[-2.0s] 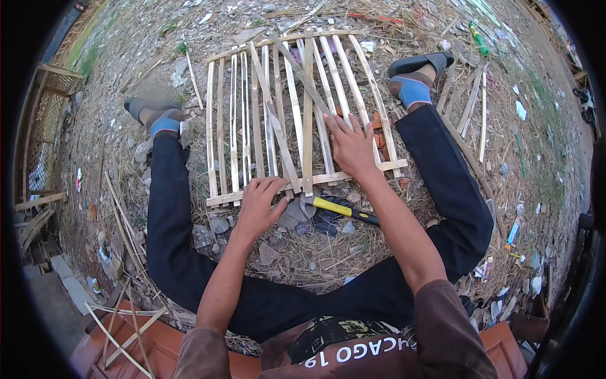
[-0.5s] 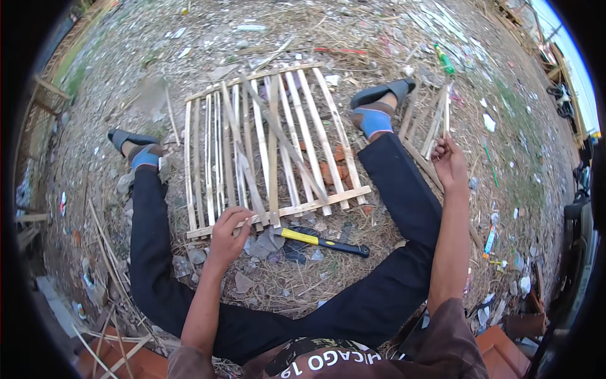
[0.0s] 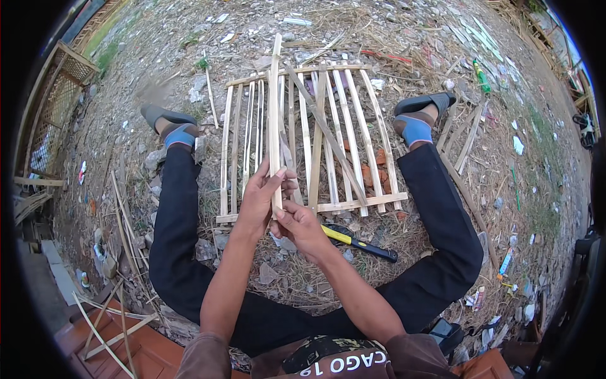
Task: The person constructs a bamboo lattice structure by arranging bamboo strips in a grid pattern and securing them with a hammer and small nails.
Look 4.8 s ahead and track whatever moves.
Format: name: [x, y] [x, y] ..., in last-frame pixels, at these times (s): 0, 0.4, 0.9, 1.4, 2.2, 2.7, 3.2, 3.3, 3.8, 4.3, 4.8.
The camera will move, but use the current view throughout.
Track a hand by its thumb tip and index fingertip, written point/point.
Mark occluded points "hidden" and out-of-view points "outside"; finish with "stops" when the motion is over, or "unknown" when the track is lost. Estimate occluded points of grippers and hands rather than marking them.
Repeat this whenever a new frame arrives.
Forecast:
grey-brown bamboo strip: [328, 133] [328, 133] [326, 116] [329, 128] [315, 132] [332, 116] [327, 121] stops
bamboo strip with one pale side: [275, 123] [271, 127] [267, 132] [274, 136] [271, 133] [265, 135] stops
left hand: [281, 171]/[275, 153] [257, 191]/[250, 170] [254, 194]/[247, 173] [251, 190]/[244, 171] [252, 187]/[244, 189] [250, 189]/[243, 192] [256, 190]/[245, 199] [256, 191]/[245, 201] [255, 190]/[244, 200] [255, 192]/[245, 200] [255, 191]/[245, 192]
right hand: [277, 211]/[268, 210] [341, 193]/[347, 171] [359, 141]/[365, 113] [368, 168]/[375, 164] [342, 174]/[352, 172] [346, 163]/[354, 161] [348, 163]/[353, 149] [346, 162]/[351, 148] [349, 165]/[351, 148] [345, 163]/[347, 148] [344, 163]/[347, 148]

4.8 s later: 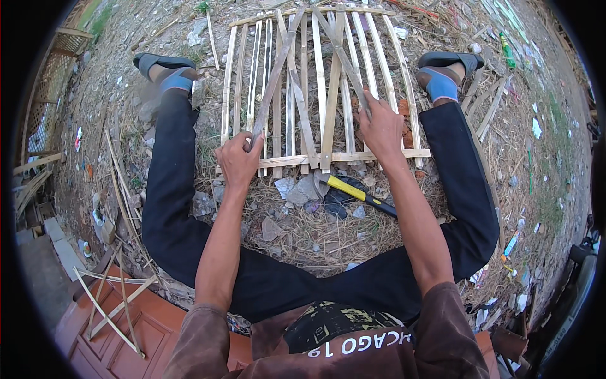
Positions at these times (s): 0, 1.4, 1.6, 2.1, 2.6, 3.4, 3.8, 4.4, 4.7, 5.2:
grey-brown bamboo strip: [347, 66] [349, 79] [350, 81] [351, 82] [352, 90] [345, 73] stops
bamboo strip with one pale side: [273, 79] [272, 80] [269, 86] [267, 94] [266, 93] [269, 89] stops
left hand: [260, 137]/[250, 138] [260, 137]/[252, 123] [256, 133]/[252, 121] [259, 140]/[254, 126] [256, 137]/[252, 124] [257, 140]/[253, 128] stops
right hand: [363, 111]/[367, 94] [368, 138]/[371, 114] [369, 138]/[371, 113] [370, 137]/[370, 114] [385, 120]/[385, 110] [375, 144]/[374, 118] stops

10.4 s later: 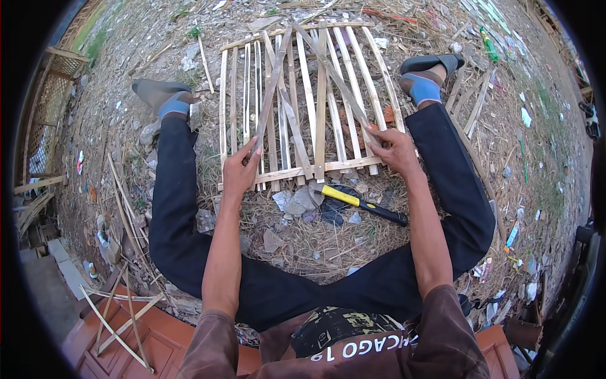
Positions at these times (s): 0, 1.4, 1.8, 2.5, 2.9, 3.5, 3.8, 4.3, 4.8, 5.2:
right hand: [370, 145]/[369, 128] [425, 122]/[425, 119] [393, 145]/[394, 135] [373, 154]/[378, 147] [376, 155]/[380, 147] [377, 153]/[380, 147] [377, 152]/[380, 147] [374, 153]/[379, 150] [372, 152]/[377, 148] [370, 152]/[376, 146]

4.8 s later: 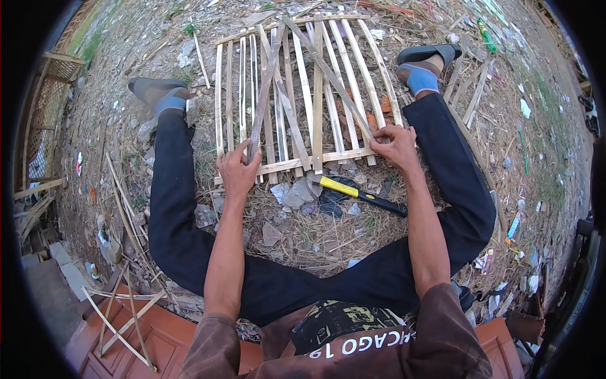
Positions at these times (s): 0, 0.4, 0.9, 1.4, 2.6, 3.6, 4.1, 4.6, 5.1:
left hand: [258, 154]/[248, 142] [258, 154]/[248, 142] [259, 153]/[249, 140] [252, 146]/[247, 139] [255, 150]/[250, 146] [234, 142]/[232, 137] [211, 147]/[206, 146] stops
right hand: [370, 143]/[376, 139] [369, 143]/[374, 137] [366, 146]/[369, 128] [365, 147]/[367, 125] [372, 142]/[373, 131] [388, 122]/[388, 118] [400, 121]/[401, 114] [391, 123]/[403, 115] [389, 123]/[394, 120]

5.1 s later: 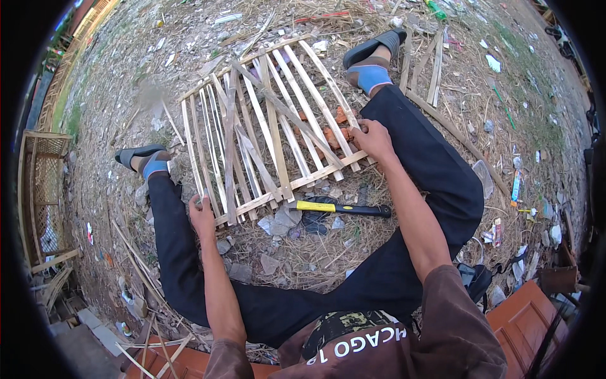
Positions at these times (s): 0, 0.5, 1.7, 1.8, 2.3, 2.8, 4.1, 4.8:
bamboo lattice panel: [259, 125] [255, 127] [250, 121] [244, 119] [255, 137] [262, 143] [269, 151] [265, 144]
grey-brown bamboo strip: [288, 114] [282, 115] [274, 120] [266, 118] [274, 140] [279, 147] [281, 149] [277, 142]
bamboo strip with one pale side: [229, 144] [219, 145] [203, 126] [200, 124] [208, 133] [218, 136] [222, 137] [217, 125]
left hand: [204, 196]/[197, 195] [192, 195]/[184, 199] [156, 165]/[151, 172] [154, 168]/[149, 175] [159, 167]/[154, 168] [171, 168]/[167, 163] [252, 220]/[255, 218] [245, 224]/[246, 222]
right hand: [352, 130]/[359, 125] [345, 135]/[354, 136] [335, 167]/[338, 165] [331, 166]/[335, 166] [331, 214]/[335, 212] [325, 227]/[330, 224] [367, 70]/[377, 59] [364, 64]/[376, 70]

